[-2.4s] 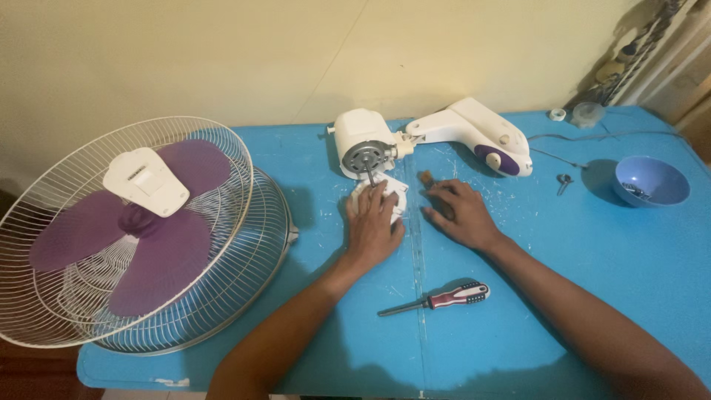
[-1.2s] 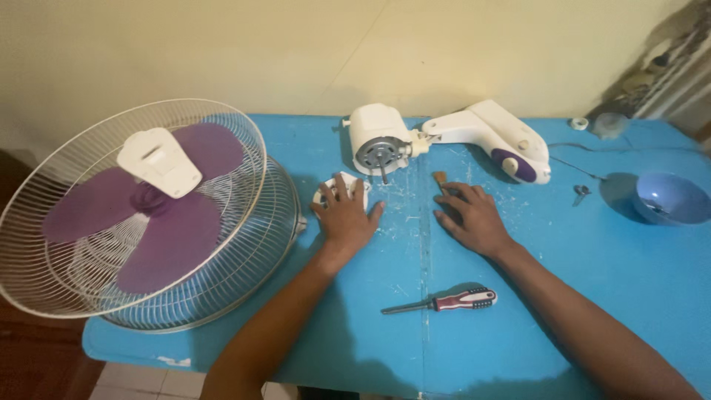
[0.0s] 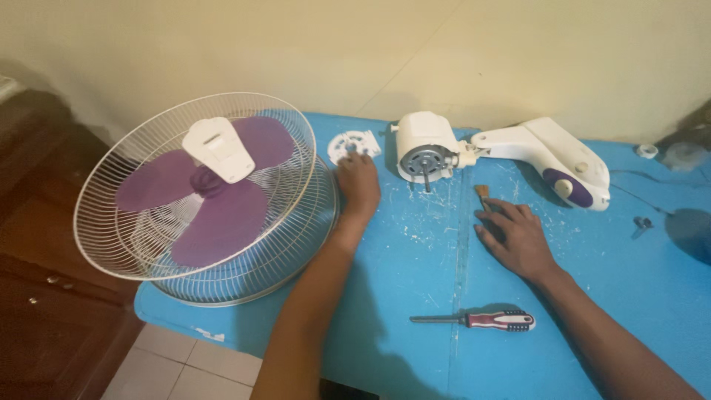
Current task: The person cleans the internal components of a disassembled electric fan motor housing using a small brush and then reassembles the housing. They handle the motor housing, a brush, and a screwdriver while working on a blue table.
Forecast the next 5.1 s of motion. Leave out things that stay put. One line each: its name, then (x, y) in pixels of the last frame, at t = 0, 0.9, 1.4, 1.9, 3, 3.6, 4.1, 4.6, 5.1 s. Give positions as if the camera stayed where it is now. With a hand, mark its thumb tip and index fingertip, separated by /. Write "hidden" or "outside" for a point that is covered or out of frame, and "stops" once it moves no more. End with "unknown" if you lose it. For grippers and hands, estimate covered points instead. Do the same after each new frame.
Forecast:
small wooden-handled brush: (485, 203) (691, 229) outside (519, 227) (509, 217) (509, 219) (508, 226) (507, 231) (501, 227)
metal bolt and small fasteners: (641, 226) (641, 226) (562, 228) (487, 230) (475, 224) (477, 225) (478, 226) (481, 228) (484, 229)
left hand: (364, 165)/(361, 157) (612, 257)/(613, 243) (643, 257)/(651, 251) (474, 232)/(493, 227) (481, 230)/(473, 224) (477, 226)/(478, 223) stops
right hand: (478, 232)/(477, 215) (708, 246)/(700, 245) outside (544, 239)/(520, 225) (513, 216)/(505, 223) (502, 223)/(497, 215) (495, 228)/(492, 219) (492, 234)/(492, 224) (501, 227)/(498, 220)

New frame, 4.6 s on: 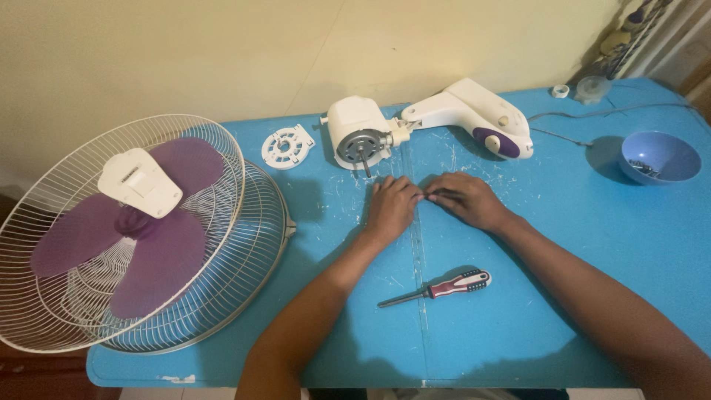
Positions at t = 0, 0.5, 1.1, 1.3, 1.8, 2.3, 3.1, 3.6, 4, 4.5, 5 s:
small wooden-handled brush: (447, 194) (441, 192) (446, 192) (451, 185) (450, 175) (448, 175) (451, 195) stops
right hand: (431, 202)/(429, 192) (438, 193)/(434, 187) (435, 202)/(432, 193) (436, 196)/(435, 193) (438, 195)/(443, 186) (436, 198)/(443, 188) (436, 203)/(436, 196) (434, 206)/(433, 198) (430, 205)/(430, 194) stops

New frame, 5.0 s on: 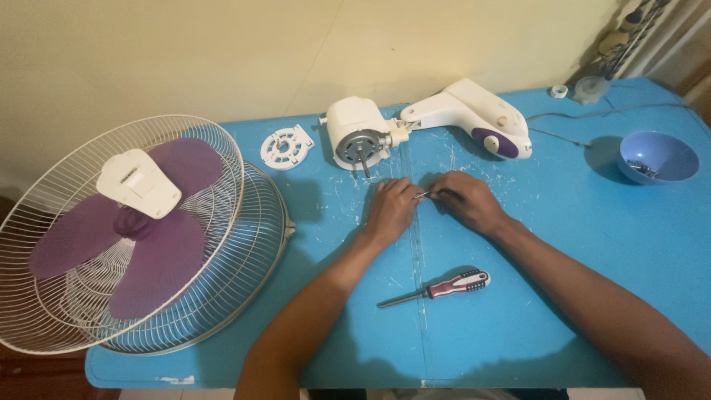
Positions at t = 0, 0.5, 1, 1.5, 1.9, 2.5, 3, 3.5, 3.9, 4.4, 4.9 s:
small wooden-handled brush: (447, 193) (455, 214) (445, 205) (442, 199) (442, 198) (438, 198) (436, 201) (443, 200) stops
left hand: (421, 199)/(421, 194) (418, 201)/(419, 196) (418, 200)/(419, 195) (416, 201)/(419, 196) (418, 201)/(419, 198) (426, 204)/(420, 195) (428, 207)/(424, 174) (424, 196)/(427, 189) (430, 202)/(429, 193) (426, 198)/(430, 195) (413, 192)/(414, 188)
right hand: (437, 198)/(433, 191) (439, 208)/(434, 198) (430, 211)/(428, 201) (437, 201)/(433, 195) (431, 207)/(429, 193) (437, 199)/(435, 189) (433, 208)/(430, 199) stops

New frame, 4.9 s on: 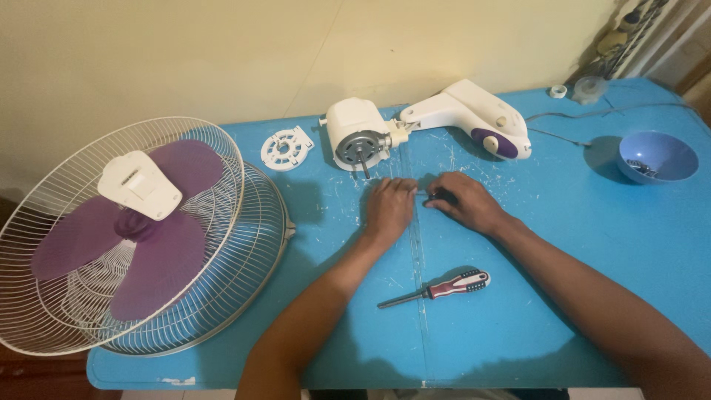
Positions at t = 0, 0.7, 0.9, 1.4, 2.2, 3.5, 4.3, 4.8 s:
small wooden-handled brush: (443, 196) (445, 196) (445, 197) (448, 194) (445, 196) (443, 195) (431, 225) (432, 225)
left hand: (412, 192)/(413, 188) (426, 200)/(429, 195) (418, 196)/(420, 190) (428, 204)/(430, 201) (430, 207)/(435, 201) (409, 196)/(415, 184) (412, 199)/(422, 198) (414, 202)/(423, 193)
right hand: (429, 209)/(433, 192) (434, 199)/(433, 192) (429, 208)/(431, 192) (431, 210)/(431, 187) (438, 210)/(433, 190) (432, 211)/(430, 186) (435, 193)/(437, 186) (437, 192)/(437, 186)

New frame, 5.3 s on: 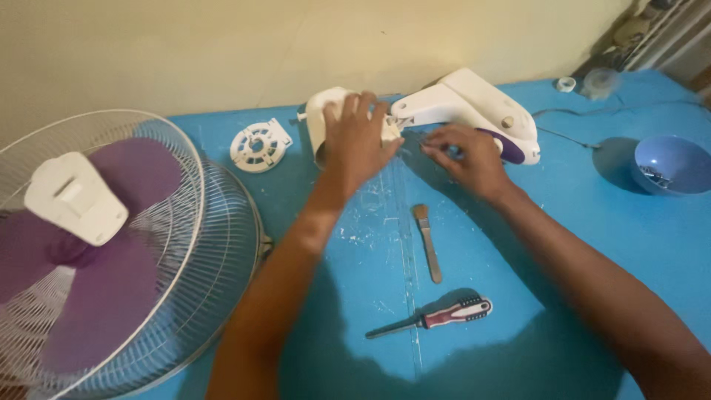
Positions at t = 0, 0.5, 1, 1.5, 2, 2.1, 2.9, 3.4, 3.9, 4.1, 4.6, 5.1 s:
white fan motor housing: (342, 127) (339, 127) (338, 126) (337, 127) (338, 126) (338, 126) (335, 128) (333, 128) (329, 123) stops
left hand: (399, 142)/(385, 105) (385, 153)/(377, 79) (383, 153)/(381, 79) (380, 153)/(378, 84) (382, 152)/(373, 78) (382, 151)/(375, 78) (380, 151)/(372, 93) (378, 152)/(370, 89) (376, 148)/(364, 102) (374, 149)/(361, 107) (372, 151)/(367, 84) (372, 150)/(366, 84)
right hand: (428, 154)/(431, 145) (391, 130)/(389, 126) (393, 124)/(388, 121) (389, 117)/(385, 118) (388, 124)/(375, 107) (389, 125)/(374, 112) (385, 120)/(381, 120) (381, 125)/(381, 121) (375, 107)/(362, 109) (374, 106)/(366, 114) (371, 104)/(368, 110) (377, 116)/(368, 110)

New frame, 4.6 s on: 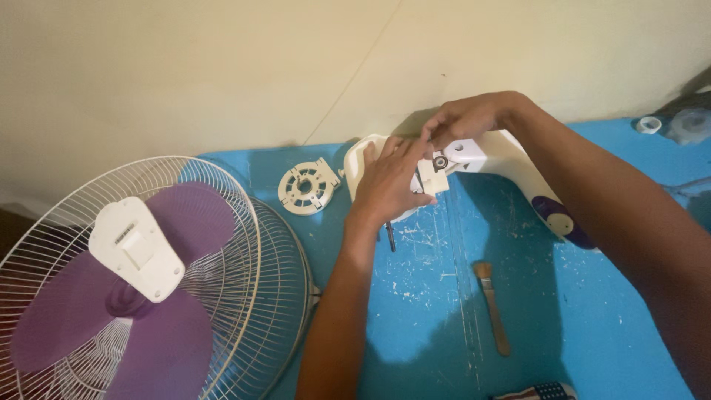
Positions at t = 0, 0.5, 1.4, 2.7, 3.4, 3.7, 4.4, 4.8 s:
small wooden-handled brush: (491, 307) (491, 307) (491, 307) (491, 307) (497, 322) (484, 318) (529, 162) (472, 163)
white fan motor housing: (381, 178) (378, 177) (380, 178) (382, 178) (388, 179) (392, 188) (389, 197) (387, 194)
white fan mount arm with purple panel: (505, 156) (505, 156) (505, 156) (505, 156) (557, 188) (577, 207) (572, 265) (553, 259)
left hand: (431, 207)/(428, 133) (431, 206)/(426, 132) (434, 208)/(426, 140) (436, 204)/(432, 138) (438, 206)/(438, 163) (439, 218)/(442, 176) (427, 247)/(441, 204) (431, 244)/(455, 196)
right hand: (430, 152)/(424, 155) (437, 166)/(424, 155) (440, 172)/(422, 162) (442, 170)/(430, 164) (526, 297)/(484, 299) (530, 323)/(502, 304) (527, 173)/(526, 162) (467, 176)/(470, 171)

